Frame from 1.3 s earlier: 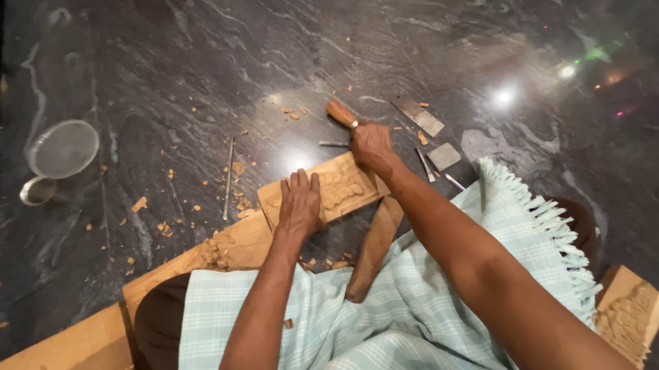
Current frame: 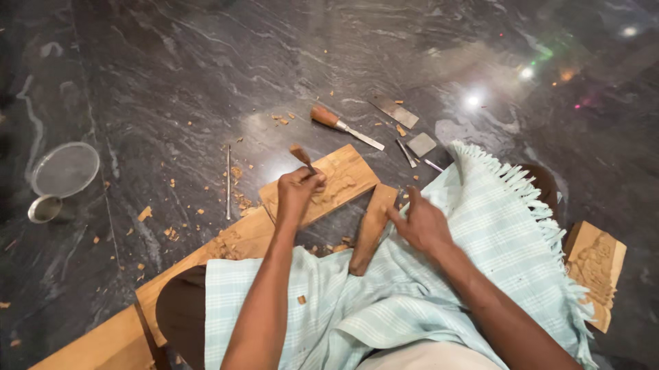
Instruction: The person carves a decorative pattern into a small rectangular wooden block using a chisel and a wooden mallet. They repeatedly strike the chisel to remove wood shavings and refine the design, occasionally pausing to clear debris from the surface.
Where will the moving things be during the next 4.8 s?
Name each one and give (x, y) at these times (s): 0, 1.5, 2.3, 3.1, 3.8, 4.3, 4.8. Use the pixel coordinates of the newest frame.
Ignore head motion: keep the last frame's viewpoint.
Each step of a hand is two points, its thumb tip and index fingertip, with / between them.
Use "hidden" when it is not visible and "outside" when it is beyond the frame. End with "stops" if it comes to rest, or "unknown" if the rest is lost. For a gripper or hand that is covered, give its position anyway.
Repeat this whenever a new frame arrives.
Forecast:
wooden mallet: (373, 228) (396, 200) (360, 163) (395, 168) (385, 170) (355, 171) (350, 166)
small carving chisel with dark handle: (307, 164) (328, 177) (334, 184) (310, 174) (318, 179) (327, 186) (329, 187)
left hand: (321, 176)/(323, 175) (327, 191)/(332, 189) (329, 195)/(335, 189) (322, 182)/(326, 179) (324, 189)/(329, 187) (325, 196)/(332, 194) (327, 196)/(331, 192)
right hand: (382, 210)/(409, 183) (386, 227)/(405, 184) (371, 200)/(367, 155) (393, 201)/(412, 156) (384, 205)/(401, 161) (373, 206)/(376, 161) (370, 202)/(365, 160)

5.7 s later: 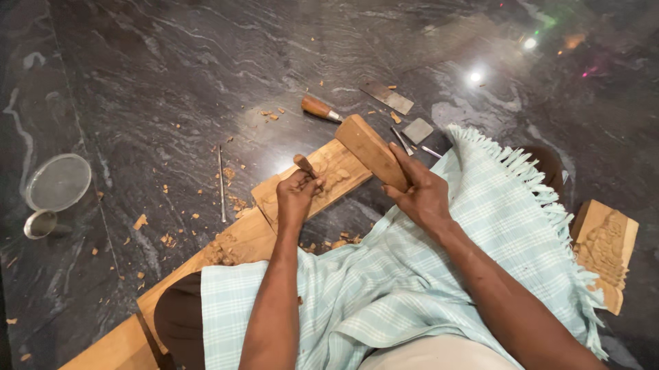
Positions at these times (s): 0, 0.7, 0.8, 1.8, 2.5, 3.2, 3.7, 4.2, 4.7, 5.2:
wooden mallet: (375, 156) (371, 156) (371, 156) (347, 154) (348, 161) (372, 150) (365, 152) (342, 166) (375, 147) (388, 147)
small carving chisel with dark handle: (309, 172) (313, 171) (313, 171) (325, 176) (325, 181) (306, 172) (314, 178) (314, 182) (311, 187) (297, 173)
left hand: (318, 178)/(320, 177) (322, 180)/(322, 179) (322, 180)/(322, 180) (329, 184)/(327, 177) (330, 187)/(327, 179) (317, 180)/(318, 175) (321, 183)/(326, 180) (323, 187)/(322, 181) (318, 185)/(316, 184) (306, 170)/(308, 171)
right hand: (385, 191)/(394, 143) (383, 192)/(391, 144) (383, 192)/(391, 144) (372, 189)/(371, 147) (375, 192)/(368, 148) (380, 187)/(394, 141) (377, 187)/(387, 140) (369, 191)/(360, 151) (382, 184)/(395, 138) (384, 175)/(394, 149)

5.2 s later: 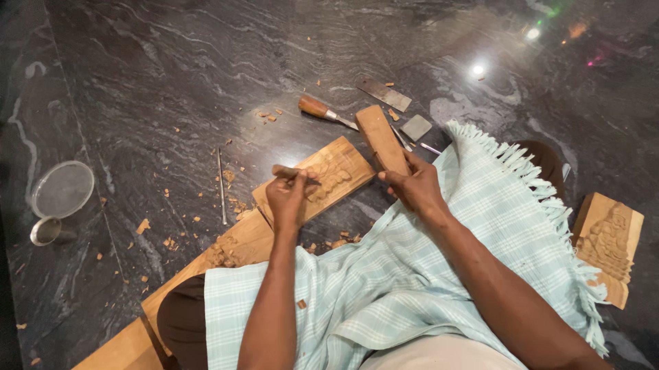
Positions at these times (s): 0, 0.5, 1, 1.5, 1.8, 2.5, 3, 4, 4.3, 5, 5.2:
wooden mallet: (385, 147) (443, 159) (440, 179) (428, 184) (418, 190) (398, 197) (397, 194) (407, 180) (406, 180) (393, 186) (398, 184)
small carving chisel with dark handle: (295, 175) (362, 180) (367, 183) (364, 181) (365, 181) (361, 182) (359, 178) (359, 175) (357, 179) (355, 182) (347, 181)
left hand: (303, 172)/(306, 173) (370, 185)/(374, 177) (373, 188)/(378, 175) (374, 187)/(378, 177) (373, 187)/(378, 178) (366, 188)/(374, 179) (365, 184)/(373, 175) (368, 185)/(375, 173) (364, 185)/(373, 175) (360, 184)/(368, 181) (367, 187)/(368, 187)
right hand: (381, 176)/(392, 149) (428, 181)/(430, 175) (423, 200)/(429, 191) (411, 209)/(427, 167) (402, 213)/(413, 177) (389, 219)/(413, 174) (385, 213)/(401, 174) (391, 197)/(402, 167) (391, 197)/(403, 166) (380, 213)/(398, 169) (386, 208)/(398, 173)

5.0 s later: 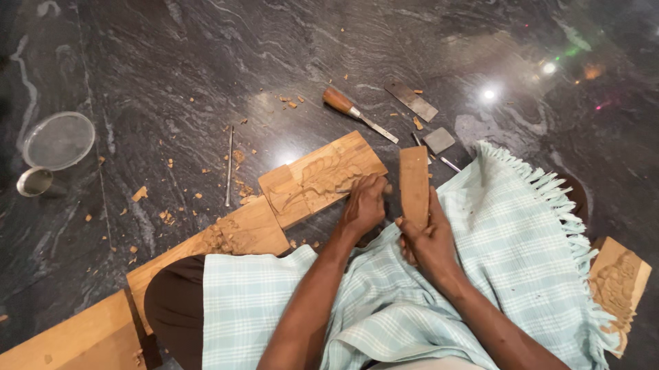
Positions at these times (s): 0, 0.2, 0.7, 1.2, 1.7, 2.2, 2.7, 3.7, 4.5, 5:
wooden mallet: (414, 199) (419, 198) (416, 200) (420, 204) (416, 206) (401, 189) (410, 207) (394, 200) (405, 179) (402, 179)
small carving chisel with dark handle: (372, 188) (366, 186) (372, 186) (378, 179) (279, 169) (252, 283) (235, 367) (310, 230) (316, 148) (310, 149)
left hand: (376, 191)/(385, 189) (385, 196)/(387, 195) (374, 191)/(383, 186) (392, 189)/(398, 176) (295, 162)/(284, 162) (273, 282)/(253, 264) (253, 340)/(223, 340) (325, 235)/(310, 227) (324, 150)/(324, 147) (326, 156)/(329, 154)
right hand: (396, 223)/(420, 184) (403, 220)/(419, 187) (401, 220)/(423, 183) (406, 220)/(417, 189) (401, 221)/(408, 203) (402, 208)/(412, 192) (304, 294)/(298, 282) (374, 210)/(402, 168) (396, 183)/(398, 182) (393, 184)/(394, 181)

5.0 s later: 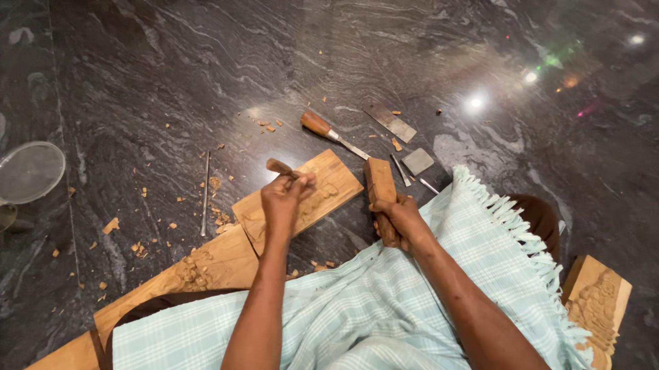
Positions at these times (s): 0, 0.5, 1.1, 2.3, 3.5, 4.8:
wooden mallet: (383, 199) (383, 189) (369, 160) (378, 157) (370, 162) (346, 172)
small carving chisel with dark handle: (288, 172) (305, 178) (323, 184) (310, 175) (316, 177) (323, 187)
left hand: (304, 179)/(309, 177) (317, 182)/(322, 181) (330, 187)/(328, 183) (320, 184)/(324, 180) (324, 189)/(330, 183) (326, 191)/(333, 186)
right hand: (373, 205)/(375, 202) (374, 201)/(376, 189) (379, 202)/(393, 150) (388, 196)/(405, 147) (386, 199)/(395, 153) (377, 203)/(369, 164)

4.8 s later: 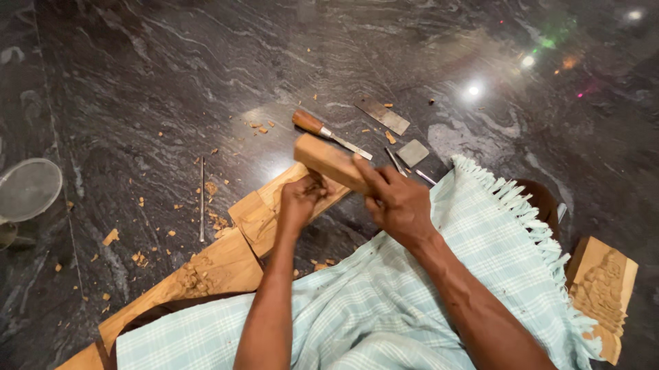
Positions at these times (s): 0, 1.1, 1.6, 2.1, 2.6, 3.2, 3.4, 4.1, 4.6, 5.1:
wooden mallet: (338, 166) (331, 168) (384, 146) (354, 154) (374, 144) (344, 165) (344, 163) (372, 143) (361, 158) (363, 151)
small carving chisel with dark handle: (317, 183) (314, 188) (288, 170) (317, 177) (299, 167) (322, 183) (323, 182) (323, 170) stops
left hand: (321, 187)/(328, 181) (321, 188)/(328, 183) (301, 179)/(303, 173) (323, 186)/(327, 179) (312, 180)/(313, 169) (327, 185)/(336, 176) (329, 184)/(336, 179) (330, 180)/(335, 174) (326, 181)/(331, 179) (327, 185)/(335, 179)
right hand: (372, 195)/(359, 156) (364, 197)/(352, 160) (382, 184)/(401, 142) (375, 193)/(378, 148) (384, 183)/(402, 136) (378, 191)/(370, 152) (379, 193)/(369, 154) (385, 181)/(401, 135) (387, 188)/(384, 147) (382, 185)/(392, 144)

